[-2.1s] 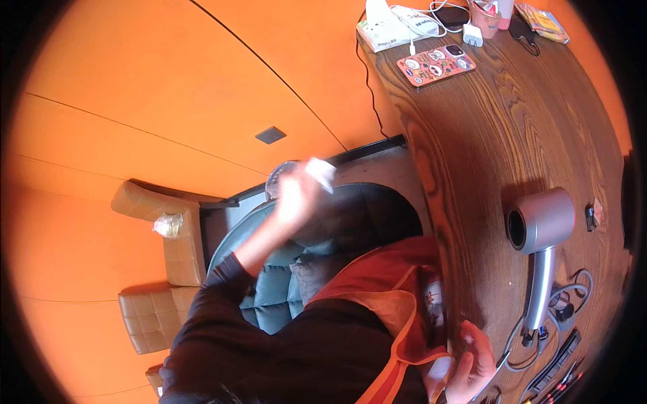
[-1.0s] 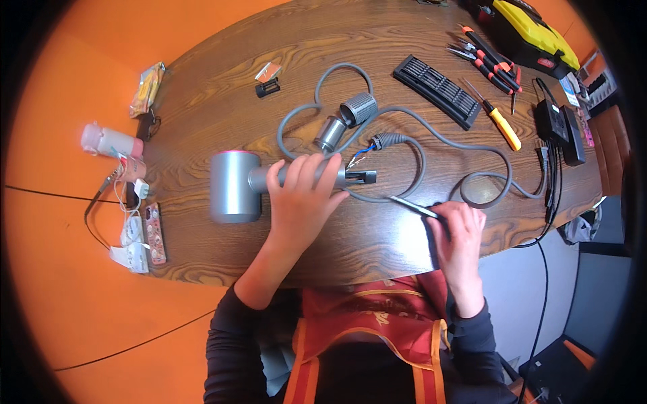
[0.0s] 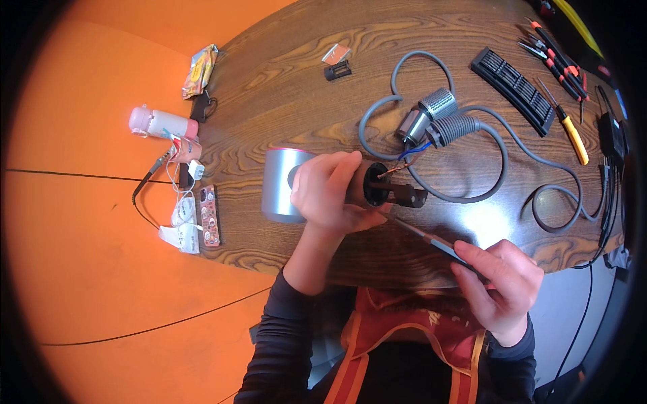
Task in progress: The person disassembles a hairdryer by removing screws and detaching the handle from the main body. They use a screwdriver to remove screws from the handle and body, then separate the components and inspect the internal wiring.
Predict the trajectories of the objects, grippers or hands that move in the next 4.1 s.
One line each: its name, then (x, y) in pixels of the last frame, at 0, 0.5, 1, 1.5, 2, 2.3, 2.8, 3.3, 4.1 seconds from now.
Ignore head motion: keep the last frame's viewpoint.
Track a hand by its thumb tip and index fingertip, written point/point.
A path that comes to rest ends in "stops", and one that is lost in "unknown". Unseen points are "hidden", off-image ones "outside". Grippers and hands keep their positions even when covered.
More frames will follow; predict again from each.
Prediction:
silver hairdryer with pink rim: (288, 183) (289, 183) (289, 182) (290, 182) (314, 177) stops
slim gray precision screwdriver: (439, 243) (441, 239) (441, 240) (445, 242) (463, 225) (462, 222) (463, 224) (457, 219) (448, 218)
left hand: (387, 195)/(357, 153) (391, 199)/(364, 155) (392, 205)/(365, 157) (391, 202)/(366, 159) (404, 201)/(402, 168) (411, 208)/(405, 163) (410, 204)/(399, 163) stops
right hand: (455, 267)/(461, 240) (458, 260)/(461, 237) (456, 259)/(460, 236) (456, 258)/(461, 234) (474, 235)/(475, 224) (471, 236)/(476, 230) (471, 231)/(473, 208) (470, 233)/(468, 219) (465, 235)/(456, 215)

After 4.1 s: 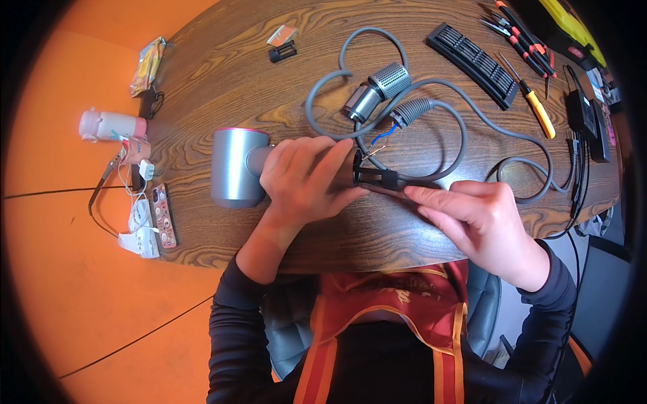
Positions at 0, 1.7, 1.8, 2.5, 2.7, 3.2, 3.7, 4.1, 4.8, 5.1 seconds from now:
silver hairdryer with pink rim: (255, 164) (261, 161) (260, 161) (261, 162) (264, 165) (310, 180) (292, 188) (275, 200) (274, 202) (371, 112)
slim gray precision screwdriver: (406, 197) (402, 208) (406, 210) (408, 203) (465, 182) (592, 92) hidden (586, 240) (55, 217) hidden
left hand: (364, 183)/(349, 142) (352, 185)/(352, 154) (352, 186)/(352, 155) (353, 184)/(352, 153) (372, 177)/(360, 140) (454, 137)/(389, 88) (438, 128)/(338, 86) (356, 124)/(313, 113) (357, 133)/(288, 112) (419, 131)/(366, 72)
right hand: (427, 213)/(416, 193) (424, 224)/(412, 201) (421, 223)/(414, 202) (428, 216)/(421, 208) (471, 186)/(468, 159) unknown

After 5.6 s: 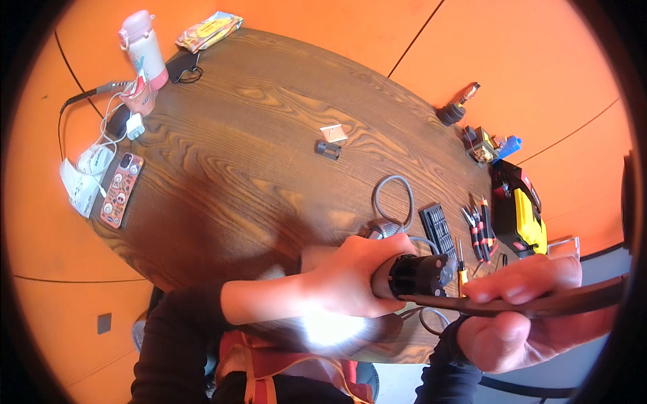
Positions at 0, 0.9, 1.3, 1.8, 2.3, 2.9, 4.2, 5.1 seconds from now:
silver hairdryer with pink rim: (386, 279) (382, 271) (374, 264) (373, 265) (374, 264) (376, 266) (376, 256) (374, 253)
slim gray precision screwdriver: (526, 307) (512, 311) (495, 273) (503, 273) (504, 277) (503, 276) (505, 246) (498, 299)
left hand: (401, 312)/(410, 263) (398, 299)/(410, 255) (396, 290)/(403, 252) (393, 289)/(403, 255) (394, 293)/(402, 255) (395, 292)/(406, 254) (395, 278)/(401, 245) (397, 267)/(401, 237)

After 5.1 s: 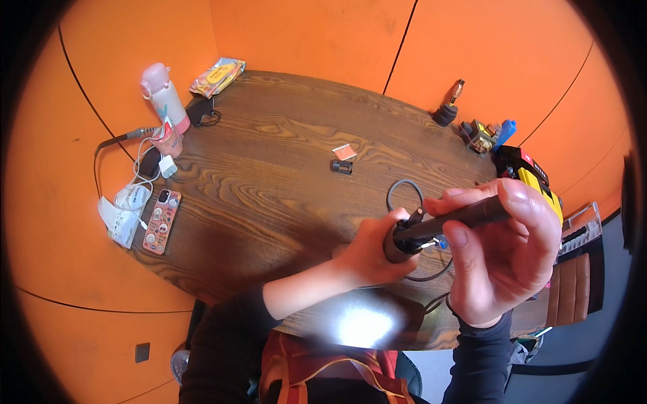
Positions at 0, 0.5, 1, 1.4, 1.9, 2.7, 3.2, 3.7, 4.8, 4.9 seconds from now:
silver hairdryer with pink rim: (392, 244) (391, 246) (392, 246) (393, 242) (395, 239) (269, 243) (288, 264) (290, 265) stops
slim gray precision screwdriver: (460, 218) (464, 206) (466, 203) (456, 206) (439, 188) (399, 290) (391, 319) stops
left hand: (415, 253)/(412, 226) (414, 260)/(410, 232) (412, 260)/(411, 233) (415, 254)/(412, 226) (419, 250)/(414, 222) (343, 272)/(342, 239) (342, 297)/(357, 270) (342, 304)/(354, 278) stops
right hand: (443, 225)/(499, 173) (441, 221)/(484, 137) (458, 214)/(506, 122) (450, 217)/(521, 151) (449, 199)/(455, 127) (411, 299)/(405, 288) (395, 325)/(390, 313) stops

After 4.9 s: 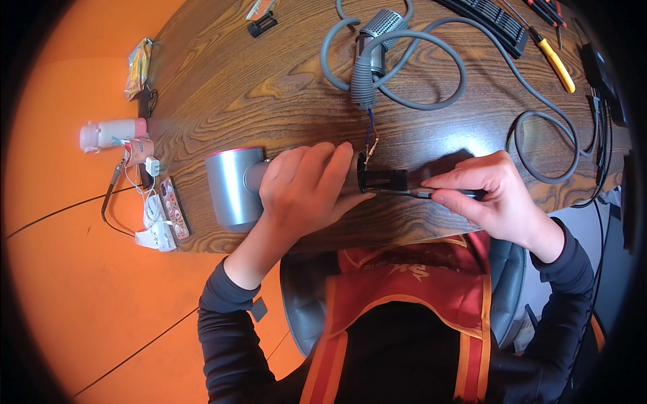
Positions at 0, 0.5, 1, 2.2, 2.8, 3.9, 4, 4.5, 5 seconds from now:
silver hairdryer with pink rim: (254, 181) (255, 181) (255, 181) (253, 179) (254, 179) (255, 179) (251, 177) (255, 167) (260, 162)
slim gray precision screwdriver: (429, 193) (422, 191) (423, 191) (429, 184) (422, 189) (431, 181) (436, 173) (473, 149) (456, 181)
left hand: (360, 188)/(345, 143) (359, 187)/(347, 142) (358, 187)/(346, 146) (363, 182)/(344, 141) (360, 179)/(345, 138) (359, 180)/(346, 140) (357, 173)/(342, 134) (379, 163)/(349, 114) (373, 180)/(358, 130)
right hand: (438, 195)/(427, 183) (457, 200)/(432, 188) (440, 202)/(433, 179) (435, 190)/(426, 175) (431, 188)/(424, 187) (452, 185)/(431, 161) (460, 168)/(445, 155) (505, 126)/(505, 130) (468, 182)/(463, 178)

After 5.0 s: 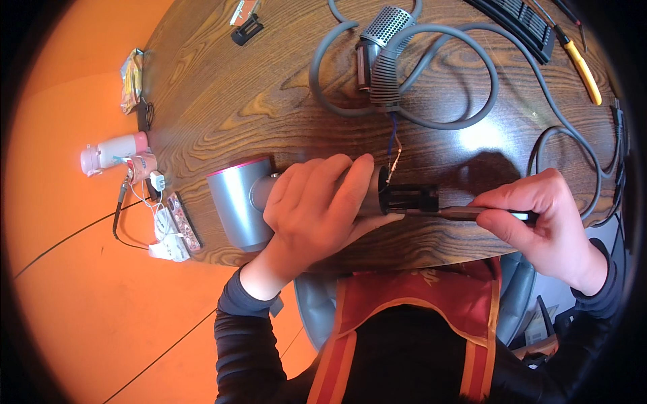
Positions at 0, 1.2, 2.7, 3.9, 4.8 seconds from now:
left hand: (380, 204)/(362, 157) (388, 201)/(366, 159) (392, 208)/(377, 166) (385, 204)/(370, 161) (383, 201)/(371, 159)
right hand: (482, 217)/(477, 211) (484, 229)/(488, 238) (493, 224)/(484, 241) (483, 237)/(479, 224) (485, 229)/(480, 211)

